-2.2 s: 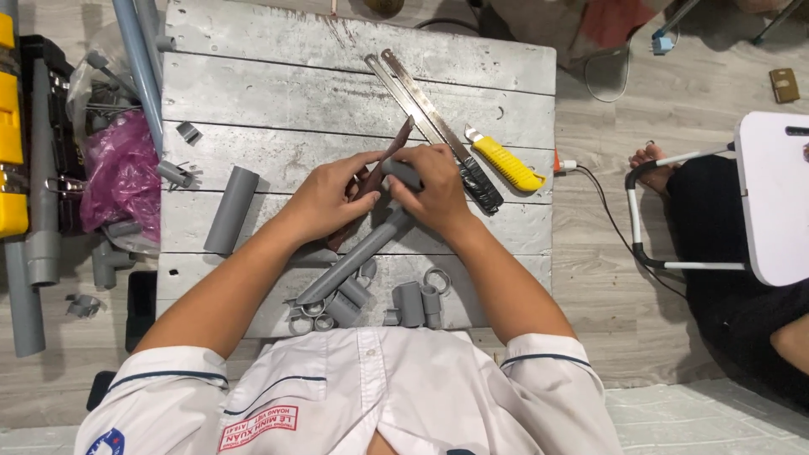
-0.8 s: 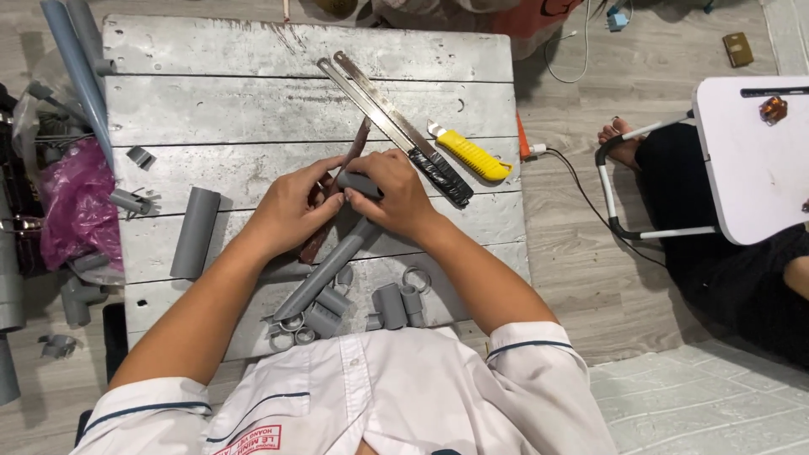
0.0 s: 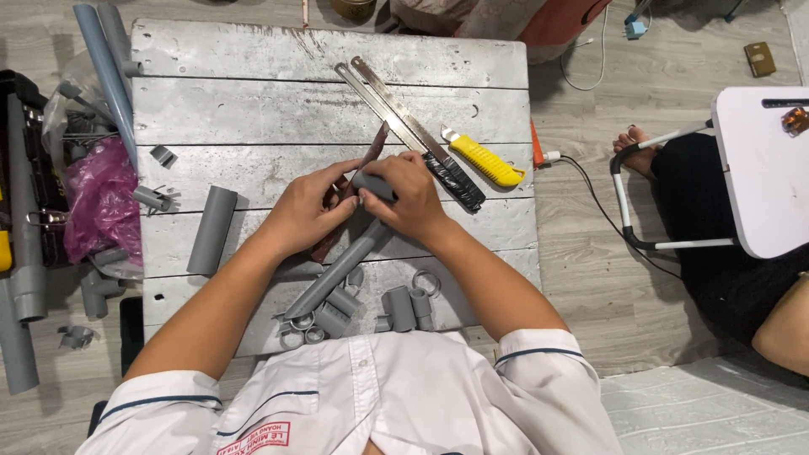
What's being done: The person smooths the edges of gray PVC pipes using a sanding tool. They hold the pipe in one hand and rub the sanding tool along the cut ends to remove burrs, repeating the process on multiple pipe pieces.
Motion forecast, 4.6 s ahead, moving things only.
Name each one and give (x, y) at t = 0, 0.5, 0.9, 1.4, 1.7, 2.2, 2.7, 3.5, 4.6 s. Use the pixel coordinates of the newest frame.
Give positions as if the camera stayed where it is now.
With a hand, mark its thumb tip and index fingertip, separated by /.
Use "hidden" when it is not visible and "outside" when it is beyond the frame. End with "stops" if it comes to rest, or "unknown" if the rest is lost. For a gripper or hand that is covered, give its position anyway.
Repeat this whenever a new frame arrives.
short gray PVC pipe piece: (374, 186) (380, 178) (372, 190) (385, 173) (385, 174) (384, 175) (377, 181) (377, 179) (382, 176)
right hand: (357, 192)/(361, 172) (362, 186)/(369, 166) (359, 193)/(369, 174) (368, 182)/(380, 164) stops

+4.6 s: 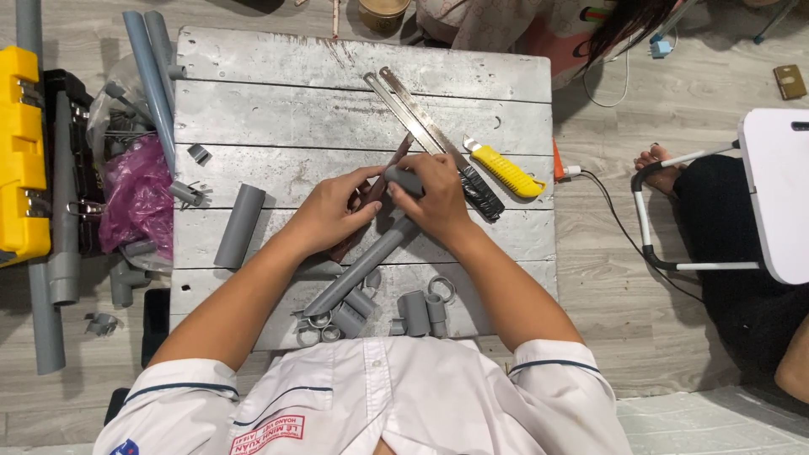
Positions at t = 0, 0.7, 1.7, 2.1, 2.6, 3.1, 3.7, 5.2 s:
folded brown sandpaper strip: (374, 192) (372, 192) (376, 194) (378, 193) (370, 188) (360, 181) (370, 201) (363, 197)
short gray PVC pipe piece: (404, 181) (400, 185) (407, 181) (406, 182) (433, 162) (431, 161) (427, 168) (397, 190)
left hand: (375, 206)/(382, 171) (375, 205)/(382, 170) (378, 205)/(386, 170) (377, 207)/(385, 171) (371, 205)/(377, 167) (365, 190)/(368, 141) (363, 216)/(393, 172) (364, 211)/(385, 167)
right hand: (390, 183)/(398, 168) (384, 188)/(393, 172) (389, 185)/(399, 169) (390, 183)/(400, 168) (421, 167)/(432, 146) (422, 162)/(430, 149) (412, 168)/(417, 156) (383, 191)/(388, 173)

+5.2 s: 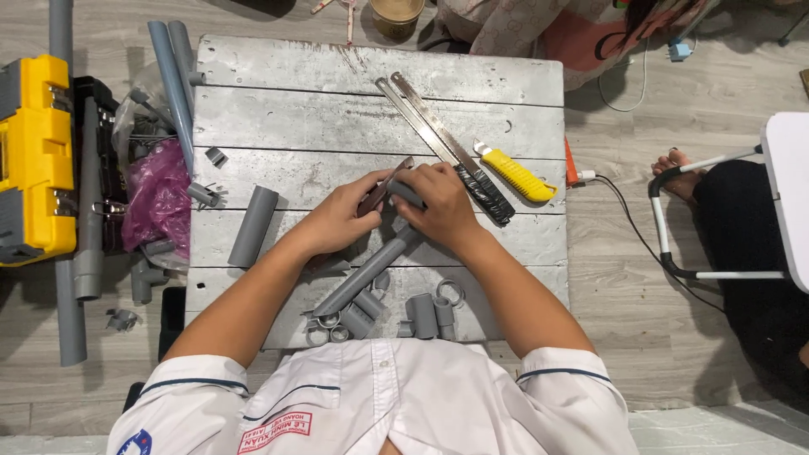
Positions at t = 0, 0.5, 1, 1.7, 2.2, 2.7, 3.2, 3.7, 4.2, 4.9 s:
left hand: (374, 214)/(395, 171) (376, 209)/(395, 174) (377, 202)/(397, 164) (377, 204)/(401, 167) (379, 200)/(399, 163) (378, 198)/(398, 161) (381, 200)/(399, 162) (375, 203)/(395, 165) (377, 195)/(393, 166) (384, 187)/(394, 164)

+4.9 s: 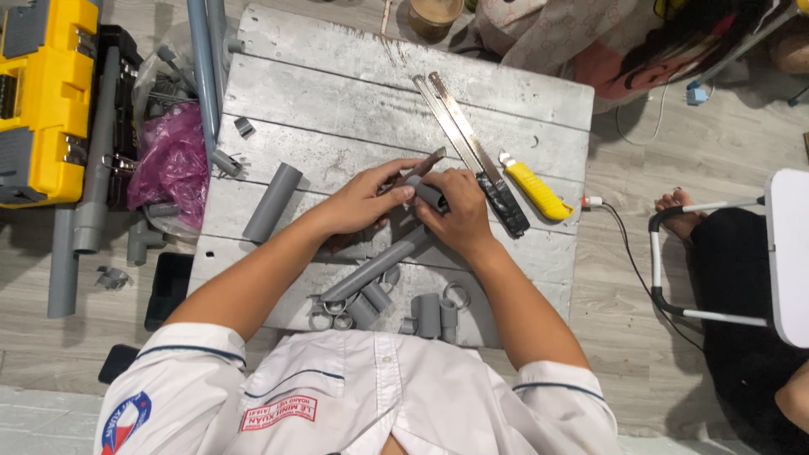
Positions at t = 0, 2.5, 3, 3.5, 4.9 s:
short gray PVC pipe piece: (426, 192) (425, 198) (423, 200) (423, 201) (431, 173)
left hand: (413, 181)/(424, 159) (414, 181)/(426, 153) (414, 185)/(426, 156) (413, 184)/(425, 157) (392, 180)/(415, 154)

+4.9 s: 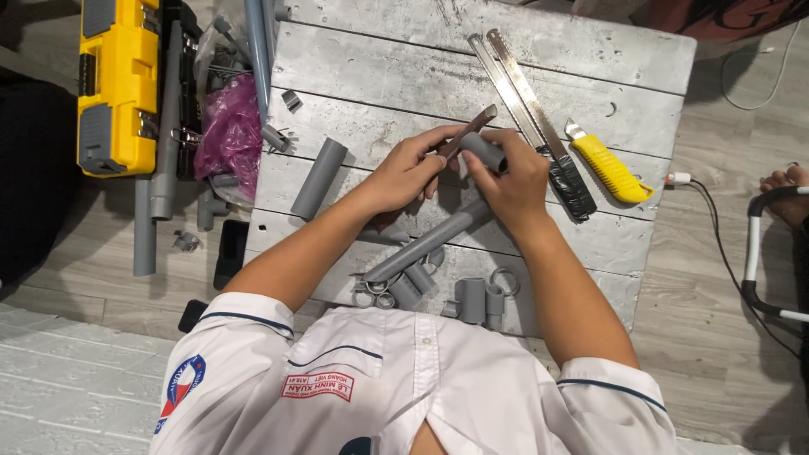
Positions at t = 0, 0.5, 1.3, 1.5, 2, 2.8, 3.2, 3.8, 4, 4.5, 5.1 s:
short gray PVC pipe piece: (483, 150) (473, 156) (476, 156) (471, 159) (476, 156) (510, 142) (500, 145) (482, 154) (478, 156) (478, 157) (471, 159)
right hand: (465, 151)/(484, 138) (456, 161)/(470, 140) (458, 158)/(472, 142) (454, 161)/(467, 145) (458, 155)/(473, 139) (486, 136)/(511, 125) (481, 142)/(504, 133) (462, 153)/(482, 143) (458, 153)/(478, 145) (460, 155)/(478, 145) (453, 160)/(468, 146)

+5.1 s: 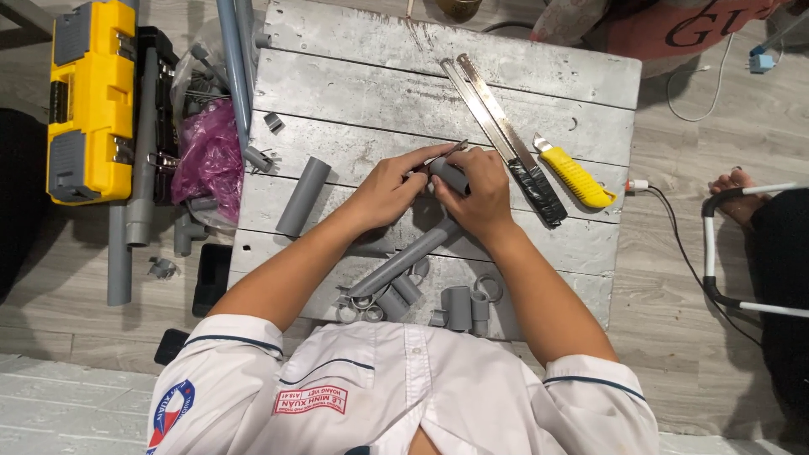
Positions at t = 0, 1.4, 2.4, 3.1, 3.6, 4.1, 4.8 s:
short gray PVC pipe piece: (450, 174) (456, 171) (463, 166) (462, 167) (455, 170) (463, 165) (454, 172)
right hand: (433, 176)/(447, 163) (440, 171)/(455, 160) (447, 164)/(463, 153) (443, 169)/(458, 157) (438, 169)/(451, 157) (446, 162)/(460, 151) (437, 173)/(450, 160)

